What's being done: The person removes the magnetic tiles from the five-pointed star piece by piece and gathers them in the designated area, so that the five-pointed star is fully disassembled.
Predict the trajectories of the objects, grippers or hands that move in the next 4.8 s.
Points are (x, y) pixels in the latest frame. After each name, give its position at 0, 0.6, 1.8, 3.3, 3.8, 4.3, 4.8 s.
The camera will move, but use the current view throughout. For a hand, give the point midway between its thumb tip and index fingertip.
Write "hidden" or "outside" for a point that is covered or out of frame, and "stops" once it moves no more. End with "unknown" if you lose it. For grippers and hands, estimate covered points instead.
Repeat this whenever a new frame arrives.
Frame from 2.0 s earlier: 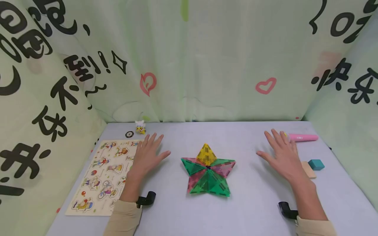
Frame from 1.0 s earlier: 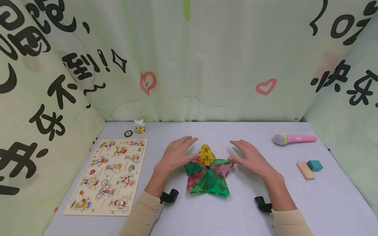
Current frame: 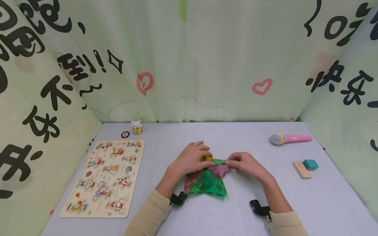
pink triangular tile: (219, 170) (219, 170) (219, 170) (238, 153) (239, 145) stops
left hand: (217, 159) (221, 162) stops
right hand: (230, 162) (230, 161) (232, 162) (251, 151) (250, 141) stops

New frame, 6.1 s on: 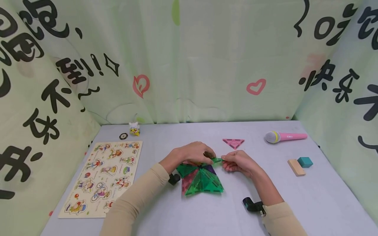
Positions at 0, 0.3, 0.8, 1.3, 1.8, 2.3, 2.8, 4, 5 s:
green triangular tile: (217, 160) (215, 160) (214, 161) (215, 160) (217, 157) (227, 141) (231, 133) stops
left hand: (219, 160) (216, 160) (215, 161) (215, 160) (213, 164) stops
right hand: (226, 159) (225, 160) (226, 159) (228, 159) (231, 157) (241, 143) (244, 133) (236, 143) (216, 159)

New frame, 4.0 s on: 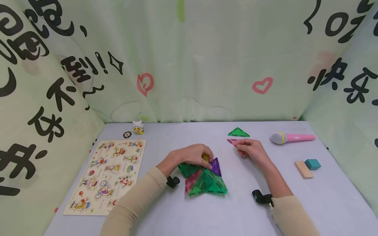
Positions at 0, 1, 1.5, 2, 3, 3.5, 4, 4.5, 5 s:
purple triangular tile: (216, 167) (215, 168) (216, 166) (226, 162) (244, 160) (242, 163) stops
left hand: (216, 165) (216, 165) (212, 165) (209, 166) (211, 174) (211, 174) (211, 173) (211, 173) (208, 171)
right hand: (240, 144) (220, 159) (224, 156) (237, 153) (252, 151) (252, 155) (235, 164) (223, 173) (219, 167)

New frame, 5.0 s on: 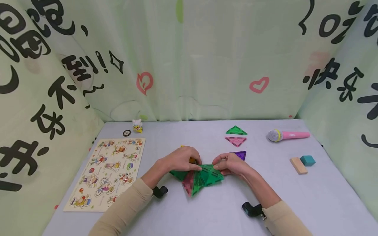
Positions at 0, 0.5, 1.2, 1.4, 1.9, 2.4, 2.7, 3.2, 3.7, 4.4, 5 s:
green triangular tile: (212, 171) (211, 167) (212, 167) (212, 167) (215, 165) (218, 138) (213, 131) stops
right hand: (218, 164) (217, 160) (218, 159) (219, 160) (223, 157) (224, 133) (219, 126) (220, 123) (220, 129) (217, 165) (223, 176)

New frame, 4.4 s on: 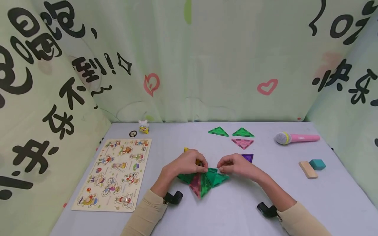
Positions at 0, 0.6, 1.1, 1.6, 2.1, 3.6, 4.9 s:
green triangular tile: (218, 179) (217, 179) (217, 179) (217, 179) (223, 173) (217, 143) (218, 144)
right hand: (223, 167) (230, 178) (230, 178) (231, 179) (238, 171) (231, 139) (218, 171)

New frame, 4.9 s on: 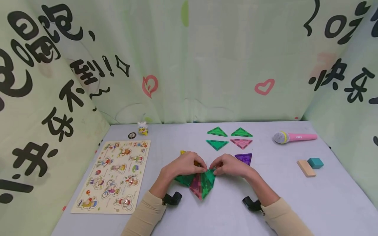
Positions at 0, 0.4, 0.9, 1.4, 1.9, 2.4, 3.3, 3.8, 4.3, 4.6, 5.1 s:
green triangular tile: (210, 176) (210, 175) (209, 173) (213, 167) (218, 162) (220, 162) (218, 158) (218, 158) (218, 158) hidden hidden
green triangular tile: (206, 186) (206, 186) (206, 186) (206, 186) (206, 186) (206, 186) (205, 180) (203, 176) (204, 172) stops
left hand: (211, 169) (210, 172) (208, 172) (207, 171) (207, 171) (207, 171) (205, 169) (202, 166) stops
right hand: (217, 171) (217, 170) (216, 166) (220, 160) (225, 156) (227, 155) (210, 179) (208, 174) (209, 169) (210, 167) (212, 165)

